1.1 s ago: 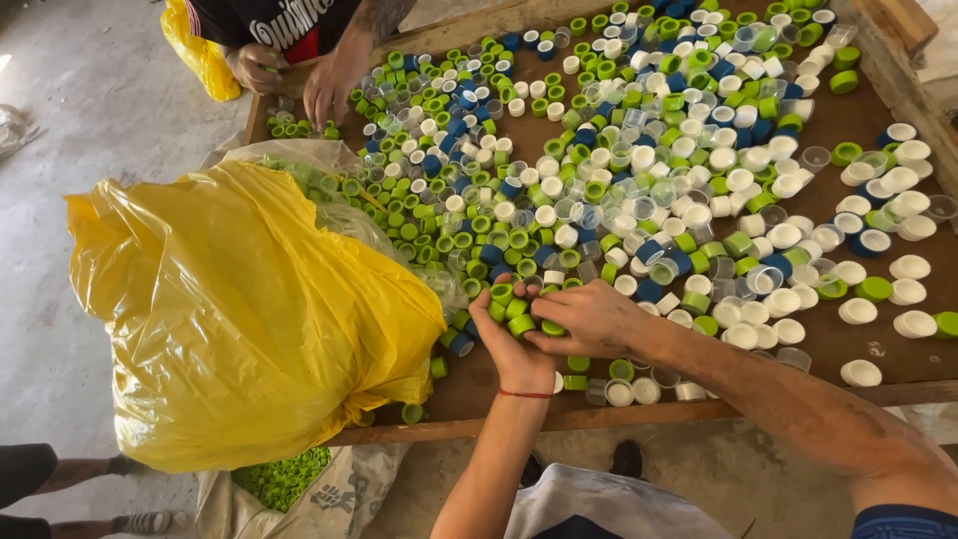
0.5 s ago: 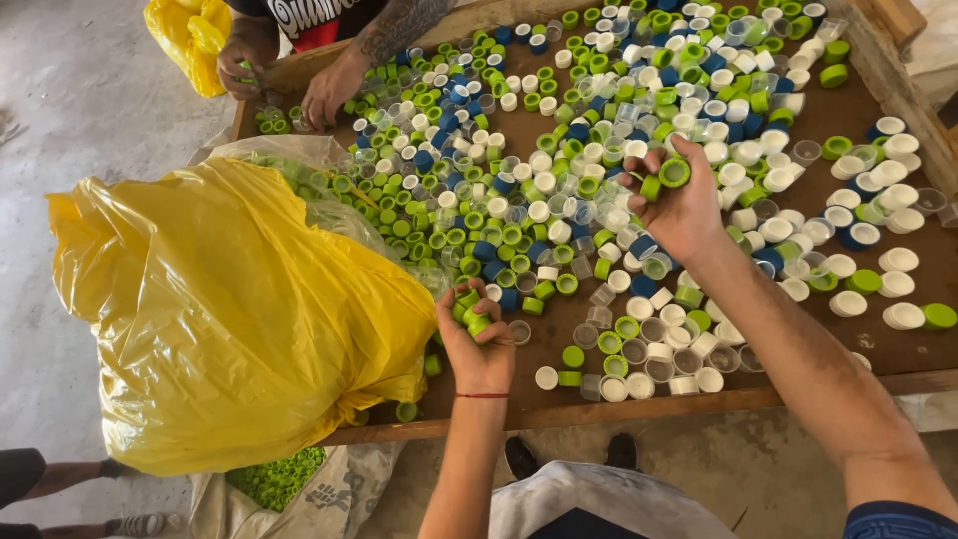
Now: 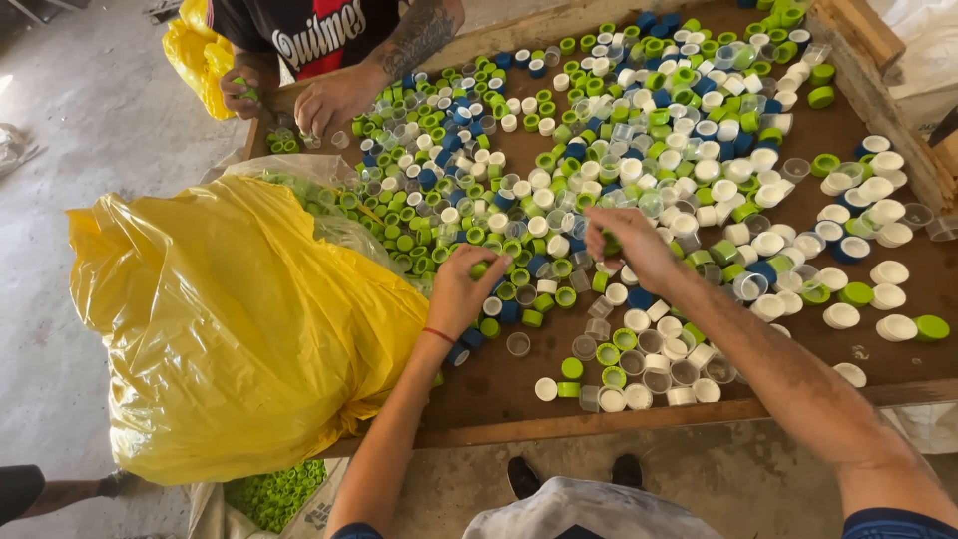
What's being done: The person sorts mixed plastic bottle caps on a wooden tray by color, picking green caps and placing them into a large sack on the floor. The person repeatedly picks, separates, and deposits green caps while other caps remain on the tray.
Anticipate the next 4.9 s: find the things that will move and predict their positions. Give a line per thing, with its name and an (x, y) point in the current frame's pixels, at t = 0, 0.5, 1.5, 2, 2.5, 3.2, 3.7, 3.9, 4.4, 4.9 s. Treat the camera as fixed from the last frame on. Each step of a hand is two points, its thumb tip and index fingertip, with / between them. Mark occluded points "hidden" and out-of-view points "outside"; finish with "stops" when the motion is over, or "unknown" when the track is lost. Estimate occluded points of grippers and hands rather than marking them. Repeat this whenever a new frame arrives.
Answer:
handful of green bottle caps: (481, 269) hidden hidden (474, 254) (466, 255) (466, 254) (463, 257) (461, 258) (459, 257) (480, 266)
small bunch of green caps: hidden hidden hidden hidden hidden (548, 303) (548, 256) (538, 291) (549, 292) (560, 294)
left hand: (503, 255)/(501, 266) (524, 267)/(512, 245) (526, 264)/(525, 246) (477, 255)/(479, 249) (464, 263)/(469, 252) (466, 259)/(472, 250) (463, 260)/(468, 252) (460, 260)/(465, 251) (458, 261)/(462, 253) (481, 268)/(477, 264)
right hand: (591, 206)/(601, 244) (563, 243)/(575, 272) (568, 238)/(575, 268) (542, 290)/(540, 283) (534, 331)/(525, 304) (539, 315)/(534, 293) (550, 254)/(540, 246) (537, 299)/(529, 287) (551, 327)/(539, 319) (551, 309)/(541, 306)

